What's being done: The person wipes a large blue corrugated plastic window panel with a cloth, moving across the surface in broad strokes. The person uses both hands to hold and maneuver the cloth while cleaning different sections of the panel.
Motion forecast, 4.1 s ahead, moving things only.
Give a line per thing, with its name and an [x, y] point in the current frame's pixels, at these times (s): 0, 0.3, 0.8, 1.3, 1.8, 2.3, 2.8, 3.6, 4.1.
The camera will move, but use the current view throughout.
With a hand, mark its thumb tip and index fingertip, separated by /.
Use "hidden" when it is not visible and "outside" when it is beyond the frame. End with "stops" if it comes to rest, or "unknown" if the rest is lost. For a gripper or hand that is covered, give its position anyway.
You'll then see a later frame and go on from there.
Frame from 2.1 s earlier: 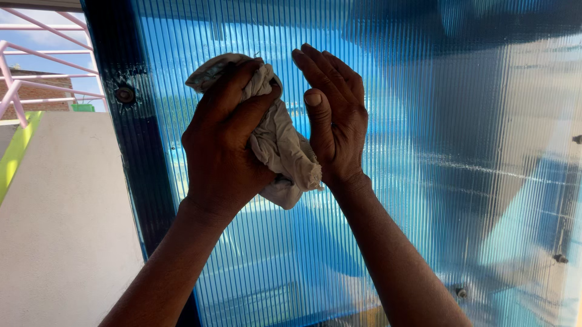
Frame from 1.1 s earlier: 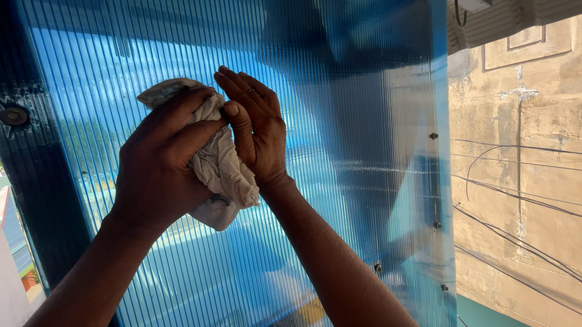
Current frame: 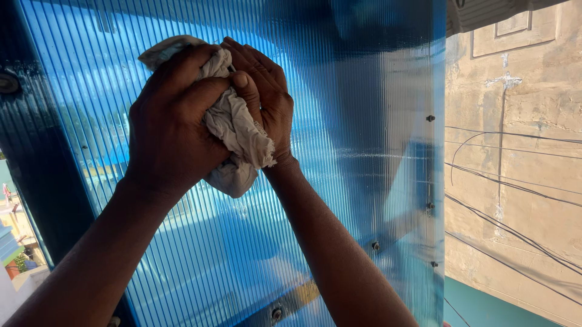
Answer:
off-white cleaning cloth: [227, 120] [229, 124] [234, 123] [239, 122] [249, 115] [270, 127] [269, 130] [257, 119] [270, 125]
left hand: [261, 123]/[227, 75] [260, 133]/[232, 81] [259, 135]/[231, 85] [269, 124]/[236, 81] [269, 110]/[250, 70] [288, 143]/[275, 90] [288, 139]/[272, 85] [290, 146]/[278, 93] [298, 145]/[282, 91]
right hand: [237, 75]/[225, 56] [238, 78]/[226, 56] [243, 79]/[230, 62] [246, 80]/[233, 66] [264, 84]/[248, 68] [284, 98]/[267, 79] [278, 94]/[264, 77] [273, 93]/[259, 71] [279, 96]/[264, 72]

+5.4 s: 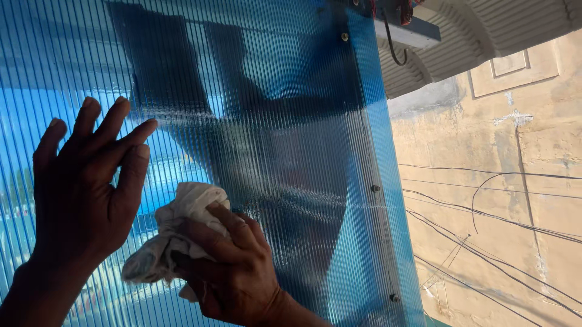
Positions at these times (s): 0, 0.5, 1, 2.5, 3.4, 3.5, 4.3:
off-white cleaning cloth: [180, 232] [188, 232] [161, 269] [201, 281] [321, 188] [313, 134] [372, 175]
left hand: [146, 153]/[149, 124] [154, 147]/[143, 108] [156, 145]/[149, 111] [175, 185]/[166, 146] [281, 239]/[276, 198] [303, 222]/[294, 186] [341, 170]/[337, 142]
right hand: [190, 259]/[184, 248] [189, 273]/[185, 260] [181, 289]/[180, 282] [215, 316]/[211, 305] [331, 205]/[325, 190] [323, 144]/[315, 131] [379, 188]/[377, 177]

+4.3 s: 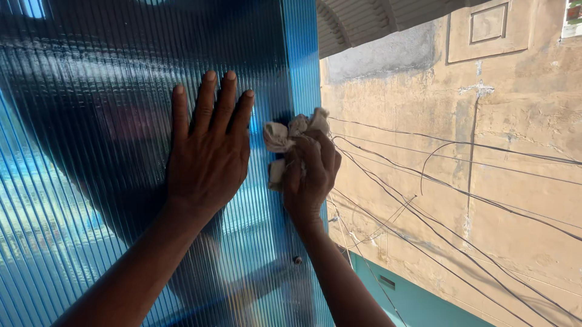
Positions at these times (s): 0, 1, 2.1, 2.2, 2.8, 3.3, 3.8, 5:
off-white cleaning cloth: [293, 142] [318, 232] [282, 177] [278, 105] [314, 69] [269, 134] [195, 133] [9, 201]
left hand: [248, 131]/[245, 94] [258, 138]/[258, 103] [257, 82]/[255, 54] [257, 66]/[252, 33] [257, 65]/[257, 22] [250, 66]/[240, 25] [137, 155]/[131, 116] outside
right hand: [300, 158]/[298, 143] [328, 226]/[326, 217] [286, 186]/[285, 173] [299, 95]/[293, 87] [316, 81]/[317, 64] [251, 163]/[248, 140] [193, 170]/[186, 154] [25, 164]/[0, 167]

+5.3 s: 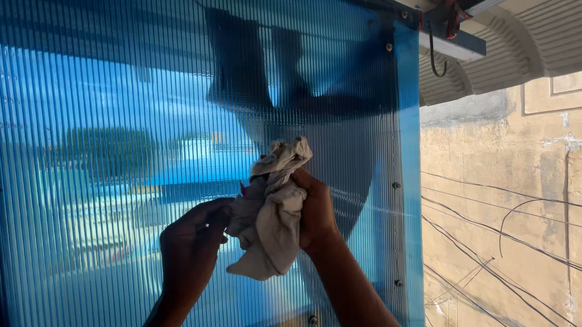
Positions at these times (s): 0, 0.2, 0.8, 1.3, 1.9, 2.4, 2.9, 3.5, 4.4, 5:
off-white cleaning cloth: [270, 211] [233, 198] [144, 210] [108, 254] [123, 237] [143, 221] [92, 251] [104, 235] [162, 262] [199, 239]
left hand: [227, 216]/[228, 202] [153, 187]/[168, 179] [108, 206]/[127, 198] outside/[7, 209] [11, 203]/[3, 178] [116, 261]/[128, 232] [82, 232]/[56, 205] [20, 198]/[53, 180] [170, 219]/[149, 208] [178, 206]/[171, 193]
right hand: [293, 171]/[270, 168] [265, 154]/[240, 154] [148, 130]/[134, 134] [124, 156]/[102, 158] [175, 117]/[131, 134] [194, 135]/[143, 144] [147, 173]/[139, 165] [168, 190]/[146, 188] [165, 211]/[146, 229] [199, 232]/[222, 197]

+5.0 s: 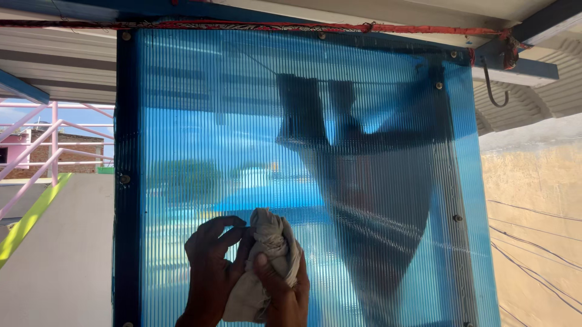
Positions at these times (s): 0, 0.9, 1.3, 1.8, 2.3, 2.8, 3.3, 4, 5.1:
off-white cleaning cloth: [264, 262] [265, 228] [248, 146] [269, 36] [170, 47] [105, 120] [141, 80] [232, 71] [163, 253]
left hand: [251, 237]/[246, 227] [127, 181]/[108, 169] [122, 187]/[100, 174] [116, 183]/[99, 169] [103, 155]/[91, 136] [104, 166]/[88, 146] [126, 167]/[102, 147] [134, 167]/[108, 149] [80, 177]/[116, 154]
right hand: [264, 256]/[279, 231] [273, 248]/[261, 240] [257, 173]/[246, 153] [270, 67]/[259, 34] [189, 79]/[165, 59] [139, 134]/[104, 133] [169, 105]/[144, 91] [241, 99]/[239, 83] [185, 258]/[167, 259]

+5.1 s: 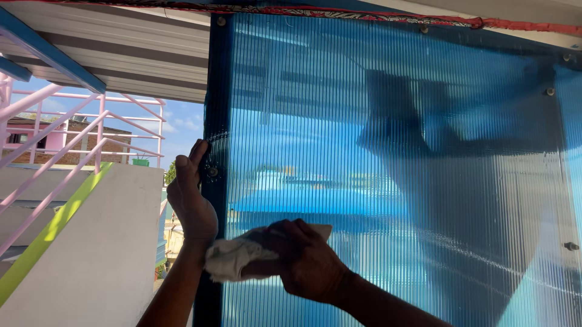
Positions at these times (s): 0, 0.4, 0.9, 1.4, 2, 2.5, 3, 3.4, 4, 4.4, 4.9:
off-white cleaning cloth: [246, 255] [237, 205] [322, 53] [334, 135] [376, 222] [409, 294] [484, 107] [477, 207] [524, 223] [561, 151] outside
left hand: [173, 163]/[200, 143] [153, 170]/[199, 148] [190, 185]/[202, 160] [288, 171]/[277, 143] [364, 201]/[351, 179] [397, 199]/[385, 176] [431, 195]/[410, 169] [465, 191]/[456, 163] [522, 185]/[513, 158] [551, 164]/[537, 137] [567, 161]/[557, 133]
right hand: [269, 263]/[252, 263] [264, 230]/[237, 222] [315, 75]/[316, 55] [348, 157]/[344, 139] [405, 240]/[389, 236] [417, 299]/[418, 302] [488, 136]/[493, 122] [507, 216]/[498, 208] [547, 239]/[533, 230] [574, 177]/[576, 159] outside

